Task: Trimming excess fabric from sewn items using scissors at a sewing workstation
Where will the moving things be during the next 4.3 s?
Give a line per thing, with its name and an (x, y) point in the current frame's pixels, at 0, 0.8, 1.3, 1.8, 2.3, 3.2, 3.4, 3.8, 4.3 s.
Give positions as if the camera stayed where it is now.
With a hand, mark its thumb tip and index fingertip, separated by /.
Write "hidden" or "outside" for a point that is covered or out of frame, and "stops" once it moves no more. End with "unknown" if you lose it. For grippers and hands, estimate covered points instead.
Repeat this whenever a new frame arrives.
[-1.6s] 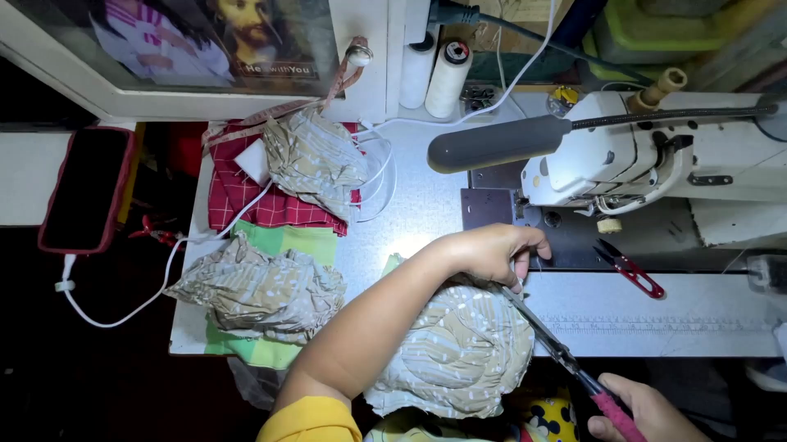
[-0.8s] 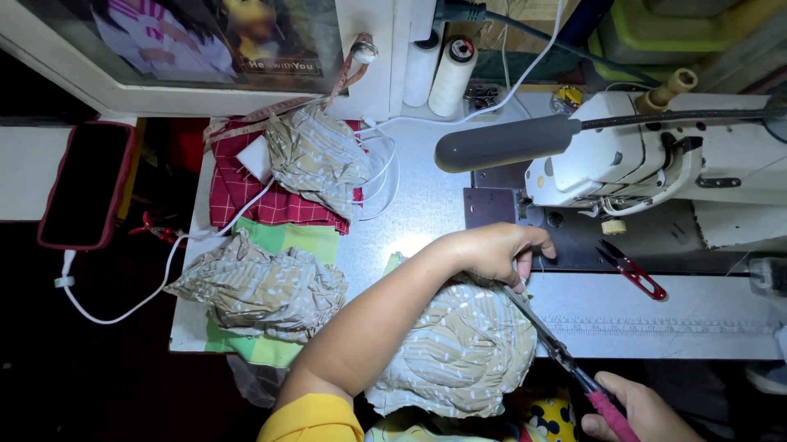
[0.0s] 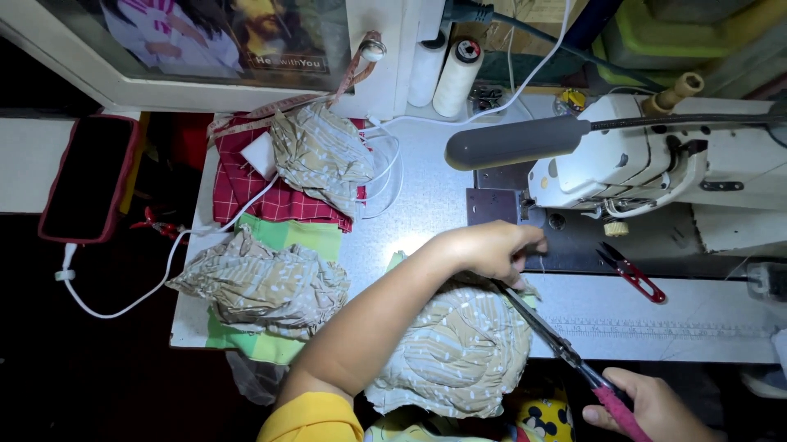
large scissors with pink-wrapped handle: (569, 356) (565, 325) (566, 318) (559, 309) (553, 306) (529, 290) (529, 290) (517, 285) (591, 363)
round beige dotted sewn fabric piece with green backing: (455, 346) (451, 342) (450, 342) (450, 344) (450, 346) (446, 347) (445, 346) (439, 341) (478, 367)
trimmed fabric scraps: hidden (512, 268) (516, 269) (515, 262) (515, 260) (514, 250) (515, 249) (508, 237) (483, 217)
left hand: (519, 291)/(543, 253) (500, 271)/(524, 254) (504, 275)/(526, 255) (507, 269)/(526, 247) (508, 268)/(527, 246) (511, 260)/(528, 238) (513, 259)/(529, 237) (505, 242)/(527, 223) (479, 191)/(486, 174)
right hand: (581, 410)/(606, 411) (589, 369)/(614, 364) (587, 362)/(615, 353) (584, 353)/(606, 338) (577, 348)/(604, 329) (550, 341)/(554, 305) (549, 341)/(560, 312) (533, 324)/(566, 310) (595, 427)/(642, 427)

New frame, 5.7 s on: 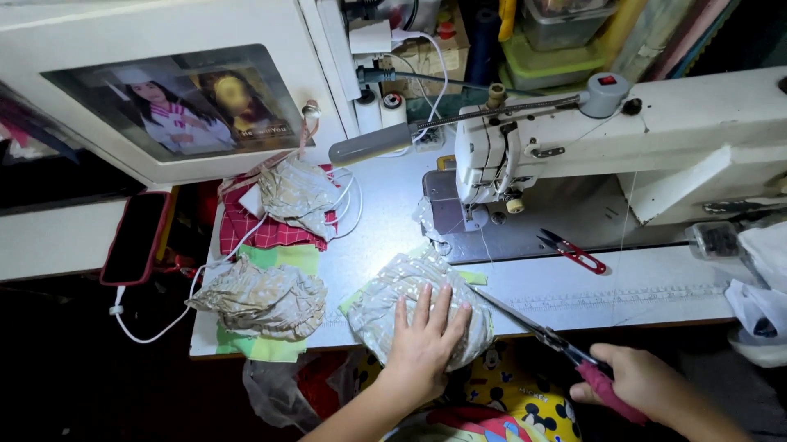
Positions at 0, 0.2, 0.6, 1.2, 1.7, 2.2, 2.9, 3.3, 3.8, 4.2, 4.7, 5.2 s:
large scissors with pink-wrapped handle: (558, 345) (547, 342) (541, 371) (515, 347) (524, 348) (521, 349) (508, 331) (512, 333) (510, 337) (497, 329) (547, 333) (585, 353)
round beige dotted sewn fabric piece with green backing: (416, 309) (410, 334) (411, 353) (413, 352) (415, 353) (415, 357) (411, 357) (409, 354) (402, 340) (402, 339) (394, 306) (397, 300)
trimmed fabric scraps: (429, 226) (429, 226) (429, 226) (429, 226) (429, 226) (429, 226) (429, 226) (429, 226) (429, 226) (429, 226) (429, 226) (458, 227)
left hand: (445, 379)/(469, 304) (430, 396)/(462, 343) (421, 409)/(460, 366) (424, 405)/(459, 368) (418, 404)/(457, 365) (407, 409)/(452, 383) (395, 407)/(439, 388) (396, 394)/(429, 390) (388, 369)/(407, 374) (385, 367)/(414, 372) (404, 341)/(423, 329) (504, 279)/(481, 229)
right hand: (570, 394)/(604, 386) (563, 391)/(590, 387) (560, 424)/(565, 420) (526, 391)/(551, 385) (533, 394)/(563, 393) (542, 389)/(563, 391) (524, 377)/(545, 363) (532, 382)/(557, 367) (533, 377)/(552, 372) (510, 373)/(534, 367) (559, 375)/(587, 380) (589, 401)/(602, 411)

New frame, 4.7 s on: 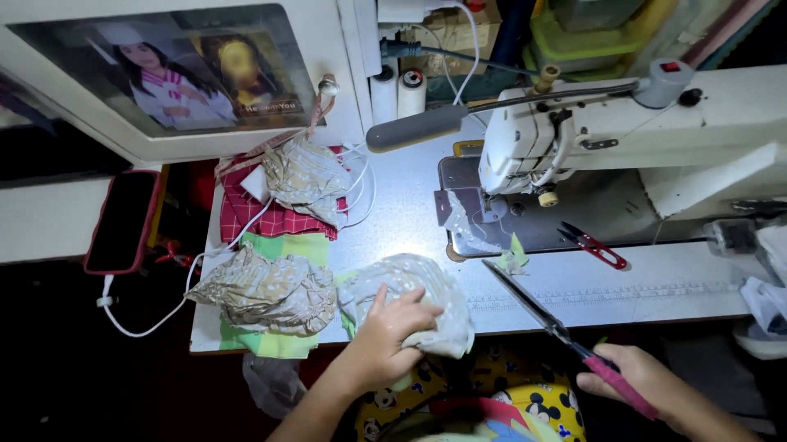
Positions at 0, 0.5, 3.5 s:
large scissors with pink-wrapped handle: (561, 335) (597, 355) (558, 371)
round beige dotted sewn fabric piece with green backing: (406, 307) (409, 301) (425, 300)
trimmed fabric scraps: (467, 231) (477, 226) (637, 192)
left hand: (423, 350)/(440, 335) (523, 282)/(499, 227) (479, 301)/(479, 267)
right hand: (573, 378)/(601, 384) (602, 405)/(612, 413) (581, 428)/(574, 421)

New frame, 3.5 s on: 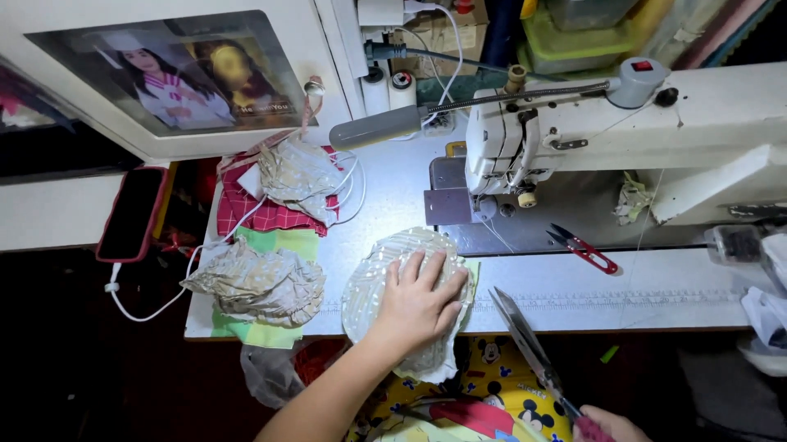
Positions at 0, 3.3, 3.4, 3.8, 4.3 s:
large scissors with pink-wrapped handle: (548, 378) hidden (538, 363) (517, 359) (507, 355)
left hand: (461, 304)/(463, 270) (458, 265)/(477, 258) (460, 262)/(479, 257) (463, 263)/(477, 250) (462, 253)/(473, 242)

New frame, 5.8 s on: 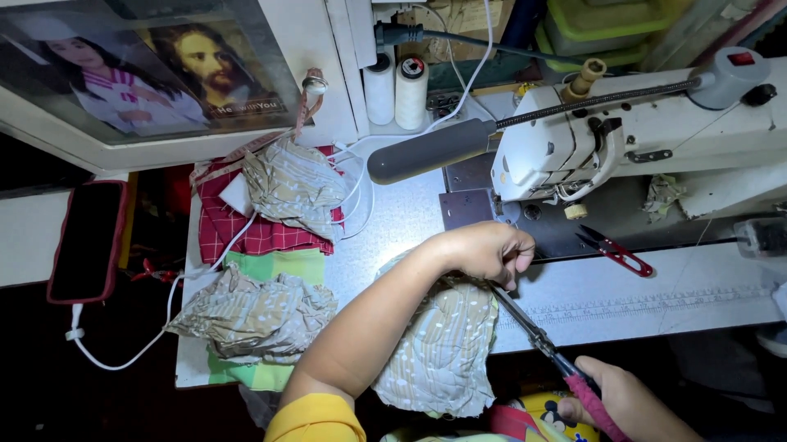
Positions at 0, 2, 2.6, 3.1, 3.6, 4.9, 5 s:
round beige dotted sewn fabric piece with green backing: (439, 343) (431, 325) (445, 332) (458, 335) (449, 332) stops
left hand: (506, 282)/(515, 274) (558, 263)/(549, 259) (470, 282)/(458, 244) (485, 273)/(487, 262) (491, 261)/(496, 242) stops

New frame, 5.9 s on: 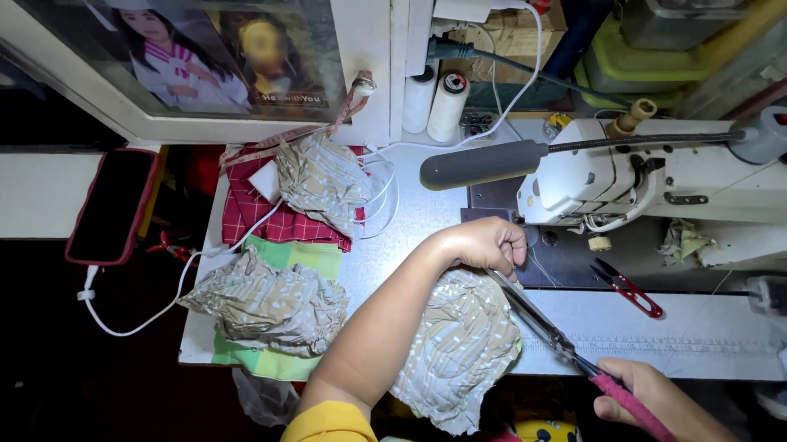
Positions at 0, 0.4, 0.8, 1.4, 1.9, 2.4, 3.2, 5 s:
large scissors with pink-wrapped handle: (564, 349) (565, 347) (569, 346) (572, 324) (565, 314) (567, 304) (559, 296) hidden
round beige dotted sewn fabric piece with green backing: (456, 347) (454, 347) (454, 343) (453, 340) (454, 338) (452, 337) (452, 339) (427, 323)
left hand: (509, 278)/(518, 265) (509, 279)/(515, 264) (487, 265)/(500, 251) (484, 256)/(498, 251) (483, 257)/(495, 250) (485, 261)/(496, 248) (485, 258)/(498, 246) (676, 263)/(697, 232)
right hand: (576, 394)/(605, 404) (583, 392)/(612, 403) (584, 393)/(621, 397) (593, 369)/(618, 361) (591, 355)/(623, 348) (594, 344)/(627, 335) (579, 331)/(613, 317) unknown

